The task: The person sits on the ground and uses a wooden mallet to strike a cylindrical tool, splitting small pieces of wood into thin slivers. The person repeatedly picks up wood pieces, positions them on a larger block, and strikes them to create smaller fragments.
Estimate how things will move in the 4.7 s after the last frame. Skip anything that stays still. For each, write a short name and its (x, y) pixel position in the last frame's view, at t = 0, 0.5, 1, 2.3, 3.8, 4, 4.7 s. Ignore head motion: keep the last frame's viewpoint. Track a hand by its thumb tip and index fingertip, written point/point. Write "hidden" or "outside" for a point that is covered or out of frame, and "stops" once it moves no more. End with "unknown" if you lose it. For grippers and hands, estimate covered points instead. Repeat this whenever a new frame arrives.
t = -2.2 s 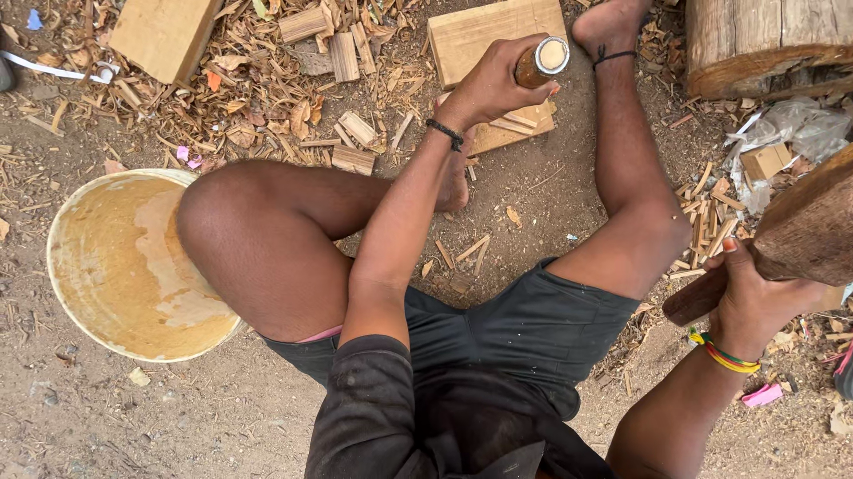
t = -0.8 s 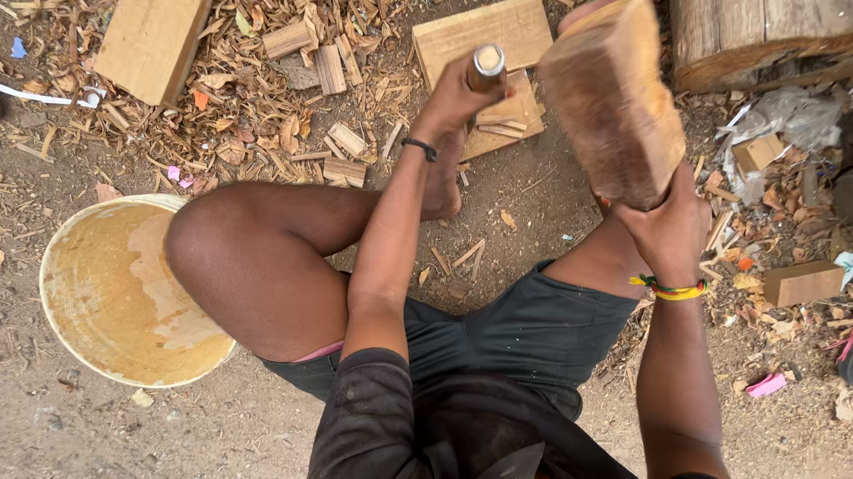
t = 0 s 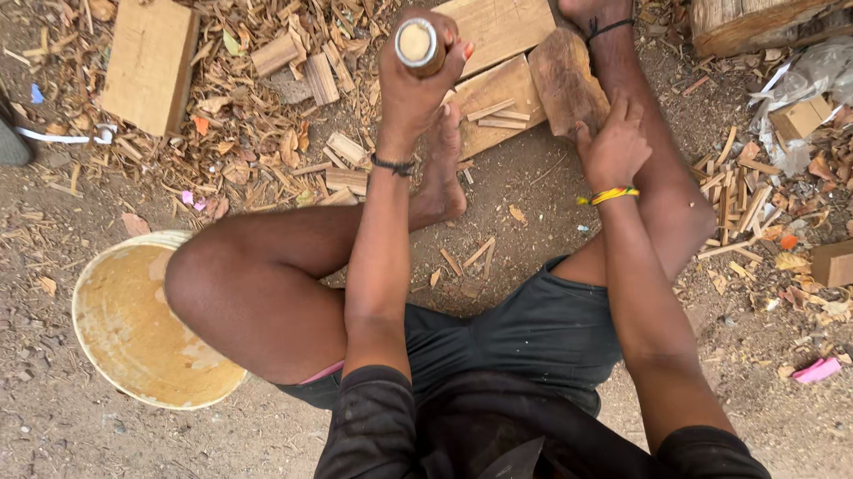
chisel with metal-ringed wooden handle: (420, 56) (464, 79) (505, 78) (494, 76) (485, 89) hidden hidden
left hand: (470, 48)/(452, 38) (502, 95)/(493, 78) (528, 100)/(522, 61) (514, 102)/(508, 75) (501, 112)/(502, 78) (495, 120)/(488, 96) (491, 130)/(486, 95)
right hand: (580, 131)/(620, 98) (521, 112)/(524, 100) (549, 105)/(548, 99) outside/(559, 7) outside (389, 38)/(443, 75) (381, 32)/(430, 57)

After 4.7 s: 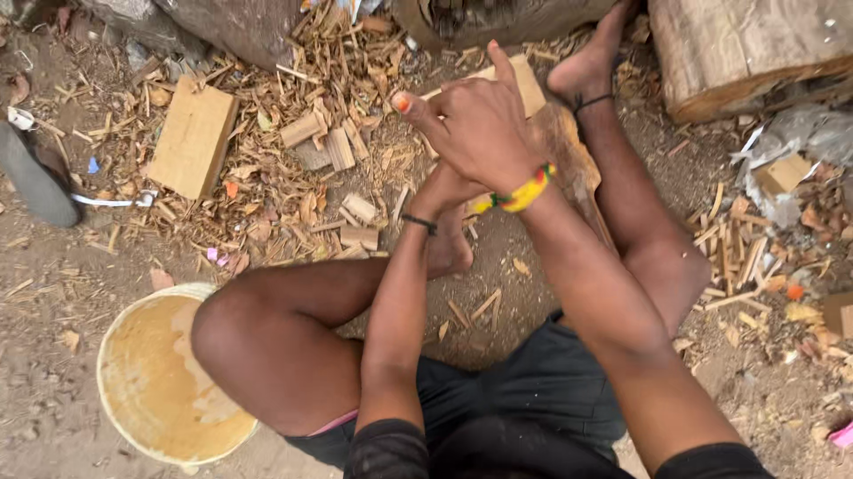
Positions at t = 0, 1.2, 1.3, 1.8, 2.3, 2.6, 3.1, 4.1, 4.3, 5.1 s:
chisel with metal-ringed wooden handle: hidden (419, 137) (391, 132) (380, 130) (380, 127) (382, 130) (408, 132) (409, 139) (404, 134) (258, 155)
bunch of thin wood slivers: hidden hidden hidden (497, 168) (464, 165) (469, 177) (466, 187) (808, 254) (834, 255) hidden
left hand: (505, 179)/(500, 147) (452, 134)/(439, 128) (426, 127)/(410, 120) (413, 122)/(399, 117) (412, 123)/(399, 118) (416, 121)/(401, 118) (432, 126)/(415, 118) (437, 131)/(419, 122) (431, 127)/(413, 118) (272, 125)/(248, 130)
right hand: (410, 99)/(451, 117) (497, 166)/(486, 143) (501, 178)/(492, 162) (503, 182)/(505, 163) (471, 181)/(473, 165) (468, 184)/(479, 180) (466, 198)/(478, 191) (759, 258)/(767, 264) (797, 258)/(822, 264) (582, 153)/(581, 149)

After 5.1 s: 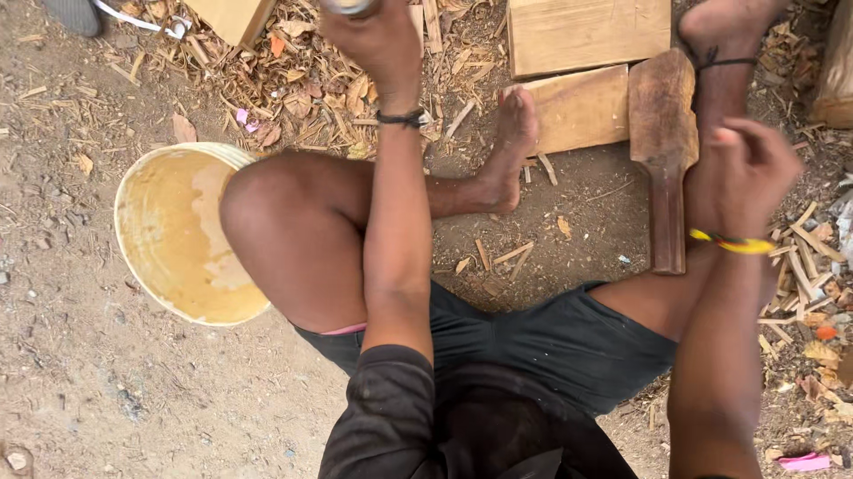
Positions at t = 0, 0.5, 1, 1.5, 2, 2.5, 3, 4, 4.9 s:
wooden mallet: (664, 149) (664, 149) (664, 149) (664, 149) (664, 149) (671, 123) (678, 171) (715, 158) (720, 182)
chisel with metal-ringed wooden handle: (355, 11) (326, 3) (344, 4) (359, 10) (387, 6) (492, 19) (672, 127) (694, 51) (673, 99)
small flat piece of wood: (425, 132) (425, 132) (491, 105) (603, 58) (599, 108) (600, 99) hidden hidden hidden
left hand: outside outside outside outside outside (545, 7)/outside (681, 153)/(700, 109) (718, 83)/(725, 47) (670, 140)/(682, 102)
right hand: (717, 137)/(718, 132) (469, 85)/(481, 79) (430, 133)/(434, 129) (591, 91)/(596, 72) (589, 132)/(593, 114) (673, 125)/(702, 113) (644, 209)/(712, 196) (682, 210)/(691, 207) (729, 302)/(793, 290)

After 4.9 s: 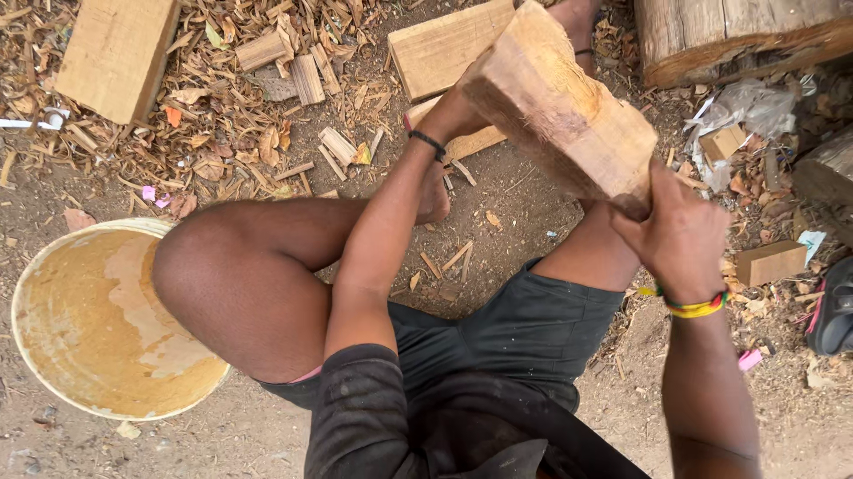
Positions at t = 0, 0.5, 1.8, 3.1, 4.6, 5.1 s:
wooden mallet: (570, 122) (724, 131) (744, 234) (709, 132) (680, 122) (597, 100)
chisel with metal-ringed wooden handle: (506, 71) (508, 92) (523, 92) (495, 55) (493, 68) (483, 78)
left hand: (520, 104)/(516, 72) (523, 114)/(526, 82) (537, 119)/(543, 83) (522, 79)/(516, 42) (516, 96)/(510, 69) (500, 106)/(501, 72)
right hand: (614, 205)/(648, 174) (651, 198)/(695, 173) (673, 234)/(722, 226) (649, 175)/(700, 154) (620, 199)/(659, 177) (605, 179)/(658, 157)

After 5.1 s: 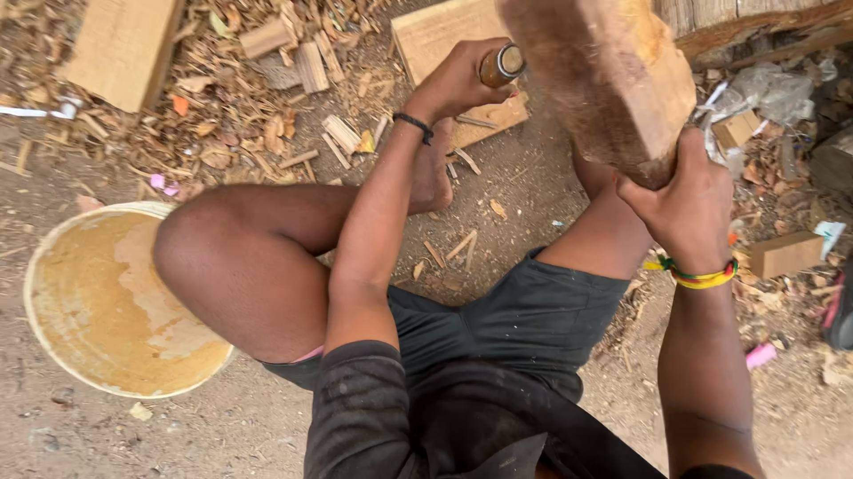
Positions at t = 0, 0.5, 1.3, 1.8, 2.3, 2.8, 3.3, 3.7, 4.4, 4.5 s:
wooden mallet: (616, 93) (609, 100) (546, 104) (549, 111) stops
chisel with metal-ringed wooden handle: (498, 68) (481, 84) (398, 12) (382, 14) (384, 20) (394, 22) (444, 37) (478, 56) (494, 57) (504, 56)
small flat piece of wood: (476, 122) (476, 122) (476, 122) (441, 105) (460, 78) (454, 103) (476, 114) stops
left hand: (515, 97)/(518, 62) (501, 105)/(503, 74) (438, 13)/(420, 2) (427, 16)/(407, 12) (427, 18)/(410, 15) (433, 21)/(415, 17) (480, 44)/(468, 34) (507, 70)/(492, 54) (512, 94)/(514, 61) (522, 89)/(527, 44)
right hand: (620, 175)/(676, 154) (600, 181)/(645, 171) (531, 121)/(550, 118) (438, 97)/(438, 114) (451, 91)/(454, 89) (452, 110)/(450, 96) (506, 84)/(505, 79) (550, 79)/(546, 79) outside outside

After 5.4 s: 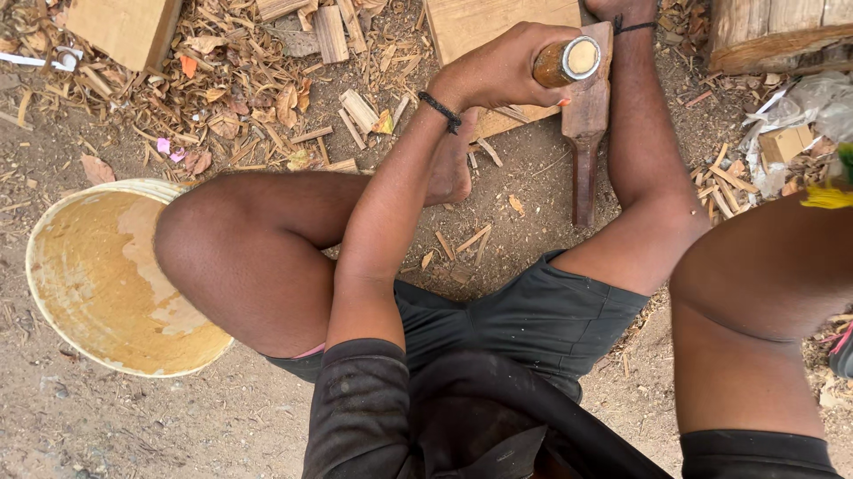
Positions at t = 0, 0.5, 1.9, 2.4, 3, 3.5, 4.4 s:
chisel with metal-ringed wooden handle: (561, 65) (539, 54) hidden (516, 74) (517, 74) (518, 74) hidden
left hand: (565, 102)/(588, 42) (547, 97)/(562, 55) (533, 109)/(541, 71) (529, 104)/(532, 72) (531, 105)/(545, 53) (530, 108)/(540, 71) (523, 122)/(531, 85)

